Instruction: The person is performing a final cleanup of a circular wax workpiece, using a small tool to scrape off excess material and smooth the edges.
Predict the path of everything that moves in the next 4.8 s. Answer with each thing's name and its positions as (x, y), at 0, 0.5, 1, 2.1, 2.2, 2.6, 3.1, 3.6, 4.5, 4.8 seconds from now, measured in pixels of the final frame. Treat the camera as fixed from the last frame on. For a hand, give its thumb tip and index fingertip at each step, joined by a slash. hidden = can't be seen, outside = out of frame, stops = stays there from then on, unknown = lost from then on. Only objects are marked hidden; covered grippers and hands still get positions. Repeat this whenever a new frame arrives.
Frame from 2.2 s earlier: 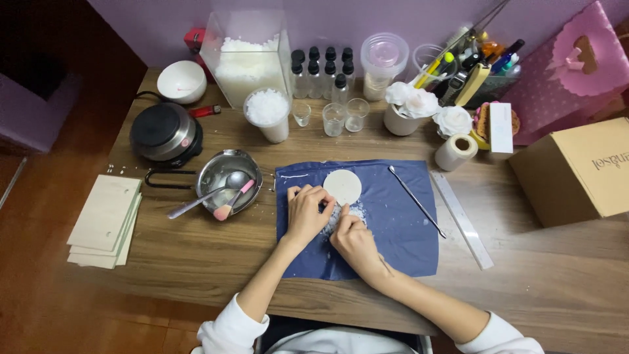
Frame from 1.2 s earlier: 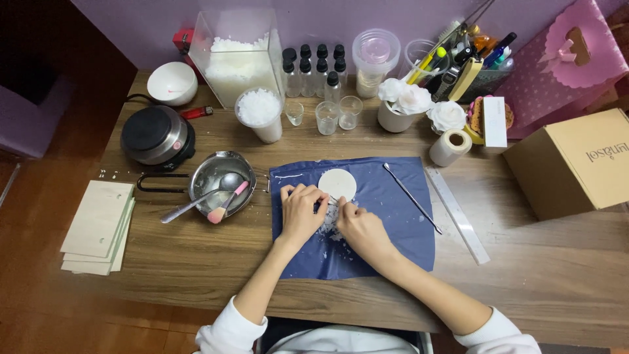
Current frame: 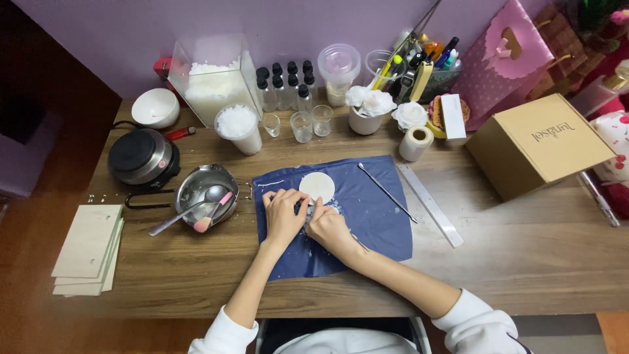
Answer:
small thin metal scraping tool: (328, 217) (329, 199) (322, 200) (328, 211) (329, 211) (328, 203) stops
right hand: (323, 207)/(321, 199) (341, 209)/(327, 201) (342, 206)/(328, 199) (332, 214)/(323, 201) (333, 213)/(324, 202) (340, 215)/(333, 205) (346, 212)/(328, 199) (341, 204)/(328, 201) (343, 213)/(342, 208) (341, 209)/(341, 205)

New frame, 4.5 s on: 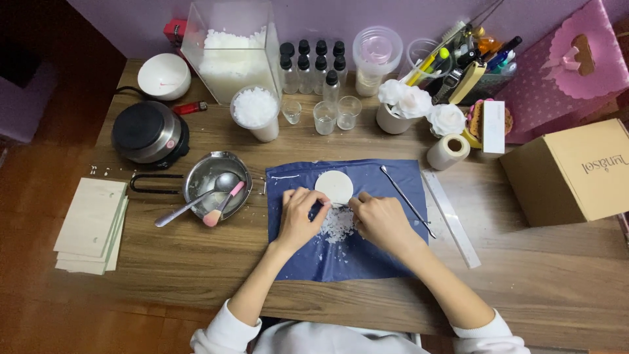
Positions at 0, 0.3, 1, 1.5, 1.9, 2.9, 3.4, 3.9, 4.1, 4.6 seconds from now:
left hand: (328, 205)/(327, 204) (330, 207)/(329, 205) (324, 200)/(323, 201) (325, 203)/(323, 201) (327, 203)/(324, 205) (327, 202)/(325, 205) (325, 203)/(325, 203) (330, 207)/(335, 199) (331, 210)/(329, 210) (316, 201)/(320, 197)
right hand: (359, 220)/(359, 214) (358, 217)/(359, 214) (357, 217)/(354, 215) (363, 218)/(357, 209) (355, 218)/(345, 207) (357, 216)/(346, 206) (356, 217)/(354, 211) (357, 218)/(358, 213) stops

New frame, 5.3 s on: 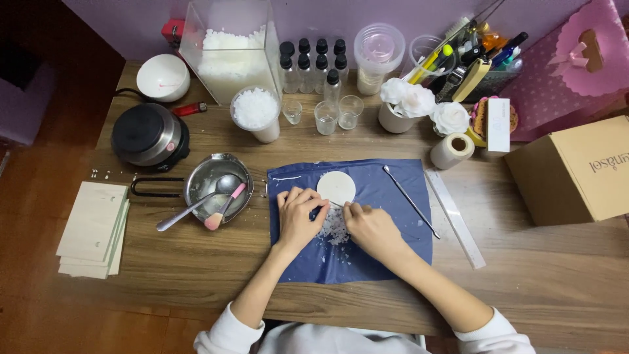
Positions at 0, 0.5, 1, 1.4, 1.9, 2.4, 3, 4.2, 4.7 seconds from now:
small thin metal scraping tool: (345, 207) (342, 213) (354, 230) (353, 228) (344, 199) (345, 200) (344, 205) (343, 203) (341, 210)
right hand: (357, 218)/(350, 210) (348, 212)/(345, 209) (346, 212)/(343, 211) (344, 209)/(342, 208) (357, 205)/(355, 202) (353, 204)/(346, 195) (362, 217)/(339, 203) (358, 216)/(342, 202) (349, 215)/(338, 203)

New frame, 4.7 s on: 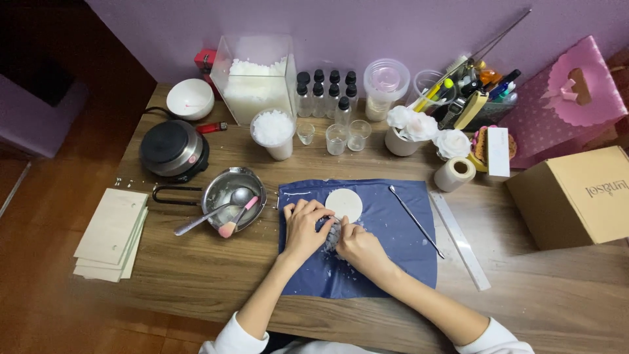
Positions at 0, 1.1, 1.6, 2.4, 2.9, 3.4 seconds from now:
small thin metal scraping tool: (347, 226) (347, 220) (346, 221) (355, 208) (351, 222) (354, 222)
right hand: (355, 232)/(345, 219) (360, 229)/(351, 221) (357, 229)/(349, 222) (373, 218)/(358, 208) (366, 229)/(360, 221) (359, 226)/(366, 223)

